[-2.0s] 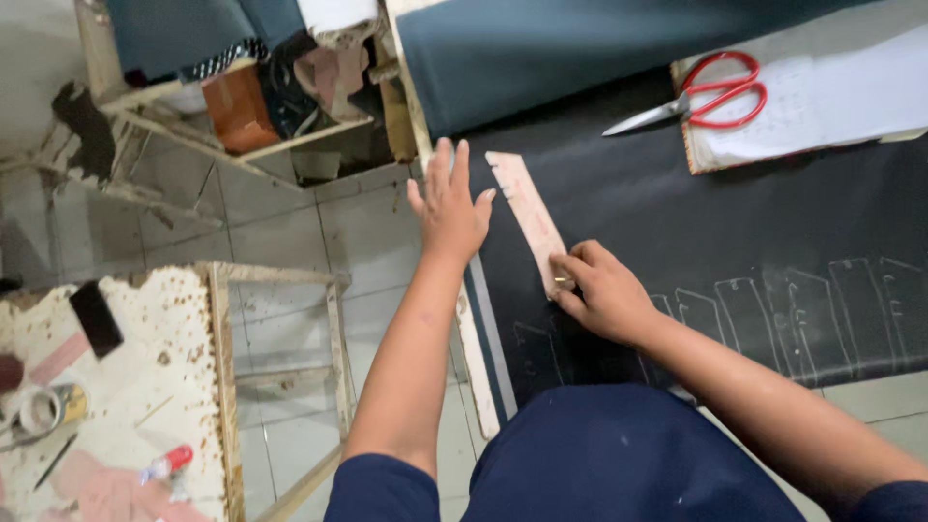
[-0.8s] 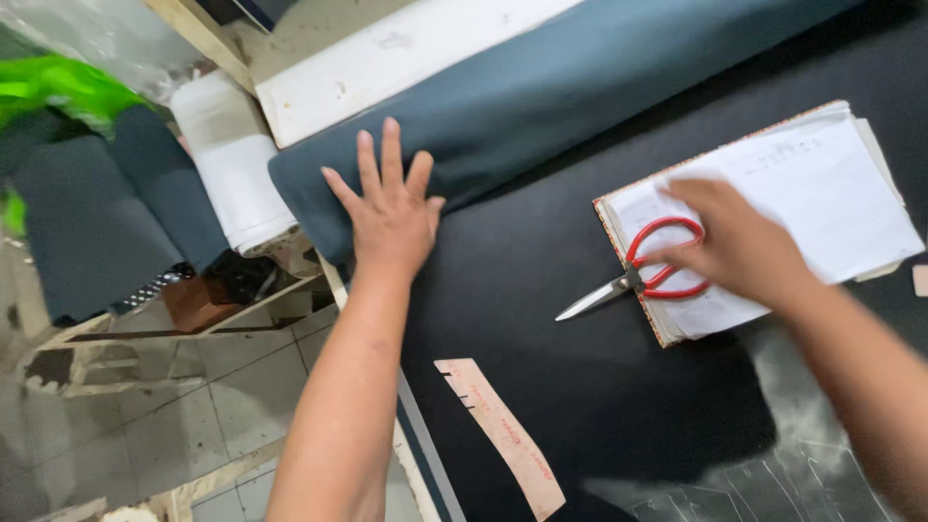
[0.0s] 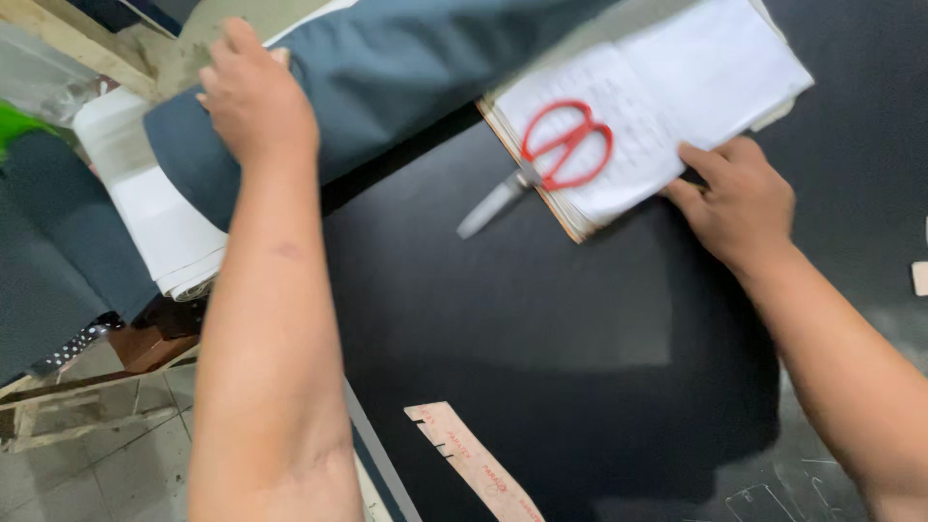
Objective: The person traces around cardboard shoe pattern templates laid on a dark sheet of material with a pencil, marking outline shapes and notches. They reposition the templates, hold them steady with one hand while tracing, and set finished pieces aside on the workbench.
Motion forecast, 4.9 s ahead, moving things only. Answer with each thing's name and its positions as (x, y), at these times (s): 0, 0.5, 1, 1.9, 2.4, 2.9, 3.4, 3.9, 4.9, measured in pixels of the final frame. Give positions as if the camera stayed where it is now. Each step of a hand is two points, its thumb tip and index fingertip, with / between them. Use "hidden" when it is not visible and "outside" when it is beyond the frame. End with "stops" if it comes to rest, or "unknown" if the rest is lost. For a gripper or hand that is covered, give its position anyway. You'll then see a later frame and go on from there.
pink notched cardboard template: (477, 470) (477, 470) (488, 452) (463, 469) (463, 469) (465, 468) (465, 467) (465, 466) (475, 413)
thin yellow marking pencil: hidden (665, 239) outside outside outside outside outside outside outside
roll of dark teal material: (406, 80) (366, 92) hidden hidden hidden hidden hidden hidden hidden
open notebook: (645, 109) (621, 118) stops
red-handled scissors: (534, 170) (516, 150) hidden hidden hidden hidden hidden hidden hidden
left hand: (284, 54)/(257, 42) (286, 233)/(253, 184) outside outside outside outside outside outside outside/(554, 500)
right hand: (666, 187)/(685, 154) (633, 256)/(659, 206) outside/(524, 515) outside outside outside outside outside outside

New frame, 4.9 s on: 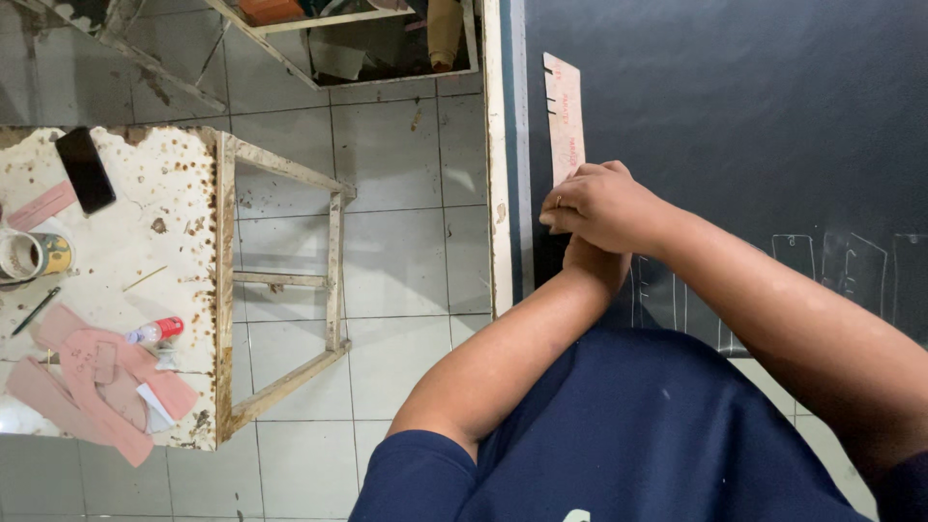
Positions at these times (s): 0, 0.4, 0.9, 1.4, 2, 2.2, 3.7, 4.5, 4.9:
thin yellow marking pencil: (560, 204) (557, 205) (571, 93) (570, 76) (569, 65) (563, 48) (597, 58) (602, 232) (575, 235)
left hand: (622, 239)/(616, 208) (618, 240)/(615, 211) (597, 180)/(571, 154) (589, 184)/(579, 183) (584, 186)/(576, 182) (587, 181)/(577, 181) (564, 195)/(568, 160) (565, 209)/(570, 166) (564, 201)/(569, 166)
right hand: (548, 222)/(547, 216) (549, 211)/(547, 210) (561, 96)/(560, 99) (554, 84)/(556, 80) (555, 73)/(559, 70) (550, 52)/(553, 52) (592, 60)/(595, 55) (596, 239)/(594, 230) (573, 241)/(567, 231)

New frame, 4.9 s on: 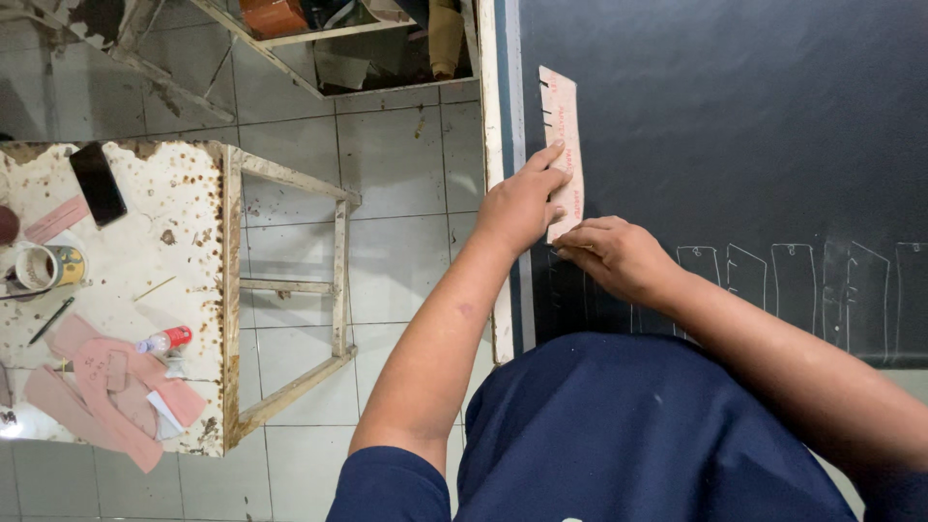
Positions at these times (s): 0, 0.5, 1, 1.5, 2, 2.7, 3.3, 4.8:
pink notched cardboard template: (566, 155) (541, 138) (532, 139) (614, 220) (615, 150) (612, 152) stops
thin yellow marking pencil: (571, 246) (676, 210) (675, 206) (665, 211) (650, 179) (635, 191) (636, 191) hidden
left hand: (561, 213)/(565, 178) (539, 210)/(495, 175) (525, 207)/(487, 182) (542, 174)/(551, 160) (597, 213)/(598, 158) (595, 218)/(596, 157) (596, 225)/(596, 157) (617, 223)/(610, 208)
right hand: (569, 253)/(563, 243) (664, 215)/(645, 226) (663, 211)/(648, 212) (652, 218)/(631, 239) (627, 188)/(637, 171) (626, 224)/(627, 169) (627, 227)/(628, 169) (592, 124)/(594, 120)

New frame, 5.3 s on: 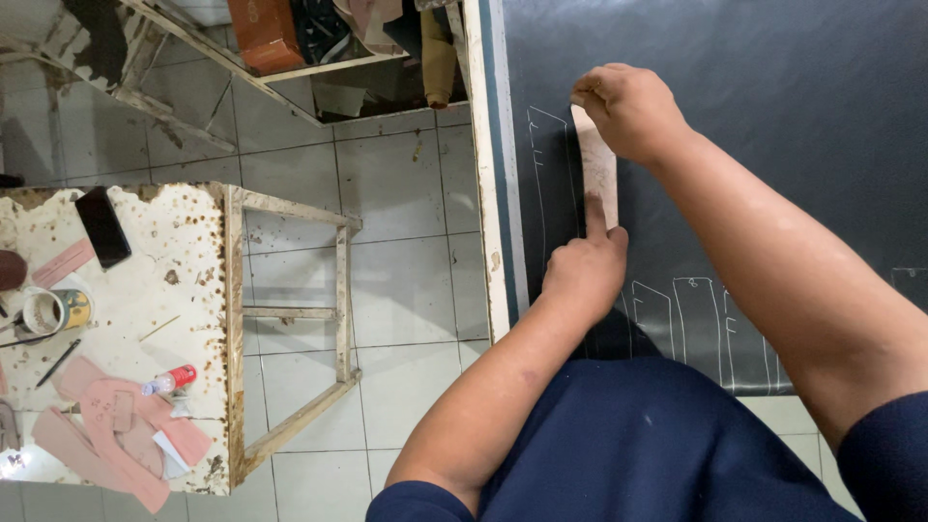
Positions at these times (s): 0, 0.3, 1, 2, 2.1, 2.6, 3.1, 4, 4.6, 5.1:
pink notched cardboard template: (599, 184) (598, 185) (605, 186) (604, 189) (604, 188) (604, 188) (605, 189) (705, 230) (654, 190) (651, 189)
thin yellow marking pencil: hidden (612, 95) (638, 256) (611, 262) (608, 261) (607, 236) (604, 223) (708, 258) (697, 239) (688, 225)
left hand: (610, 255)/(607, 242) (604, 253)/(603, 231) (600, 252)/(600, 225) (597, 224)/(601, 224) (595, 221)/(600, 226) (590, 215)/(600, 223) (585, 214)/(594, 226) (628, 227)/(631, 216) (637, 252)/(636, 190) (635, 247)/(636, 188)
right hand: (575, 93)/(577, 88) (609, 89)/(610, 84) (640, 265)/(636, 255) (612, 268)/(609, 260) (609, 268)/(608, 259) (609, 241)/(608, 232) (602, 229)/(600, 222) (702, 224)/(674, 241) (670, 224)/(677, 206) (671, 231)/(674, 205)

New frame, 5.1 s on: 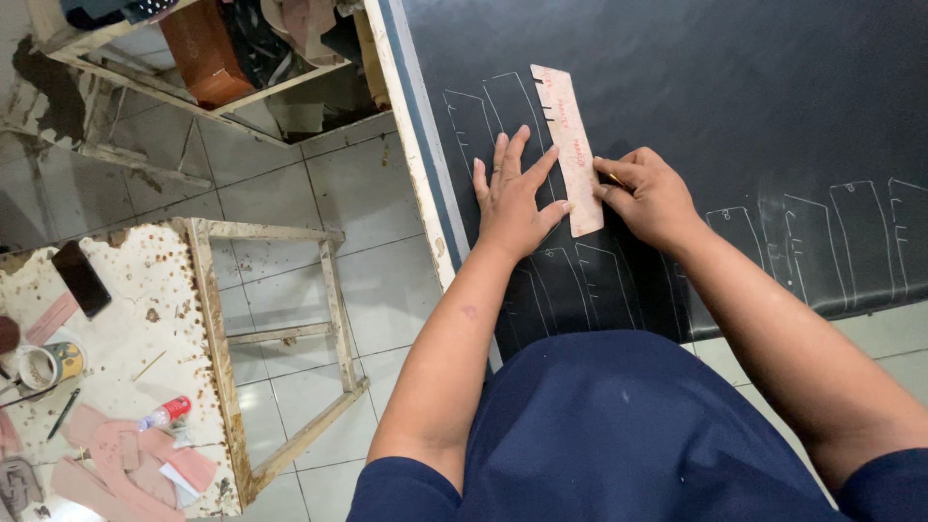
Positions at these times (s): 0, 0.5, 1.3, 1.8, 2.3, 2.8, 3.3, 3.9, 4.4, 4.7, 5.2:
thin yellow marking pencil: (613, 178) (612, 180) (608, 182) (583, 148) (556, 111) (551, 98) (547, 71) (557, 68) (565, 65) (570, 64) (603, 177)
left hand: (568, 210)/(557, 151) (568, 211)/(558, 152) (568, 210)/(564, 162) (595, 205)/(574, 173) (586, 211)/(580, 187) (584, 204)/(579, 183) (583, 205)/(579, 183) (582, 207)/(577, 186) (582, 205)/(577, 186) (580, 203)/(579, 181) (577, 213)/(576, 181)
right hand: (598, 188)/(598, 161) (597, 192)/(595, 162) (597, 193)/(595, 164) (561, 145)/(566, 139) (549, 114)/(554, 108) (547, 96)/(552, 93) (546, 69)/(549, 68) (544, 68)/(547, 67) (535, 53)/(537, 51) (569, 58)/(572, 55) (607, 180)/(608, 173)

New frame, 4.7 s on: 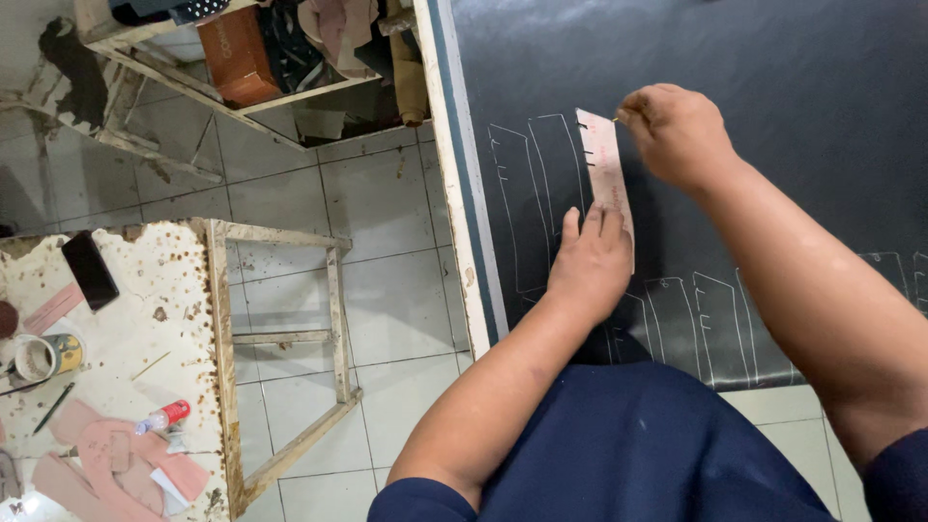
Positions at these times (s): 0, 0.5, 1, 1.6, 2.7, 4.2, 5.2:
pink notched cardboard template: (609, 190) (612, 191) (614, 197) (613, 196) (611, 197) (660, 185) (660, 184)
thin yellow marking pencil: (622, 116) (646, 229) (652, 280) (620, 287) hidden hidden hidden
left hand: (618, 249)/(617, 227) (613, 258)/(616, 228) (610, 253)/(615, 213) (588, 218)/(612, 214) (601, 246)/(604, 184) (654, 259)/(644, 198) (653, 260)/(645, 200)
right hand: (623, 111)/(624, 107) (651, 232)/(651, 225) (655, 288)/(653, 280) (624, 292)/(623, 284) (625, 213)/(628, 205) (684, 248)/(677, 203) (683, 250)/(678, 204)

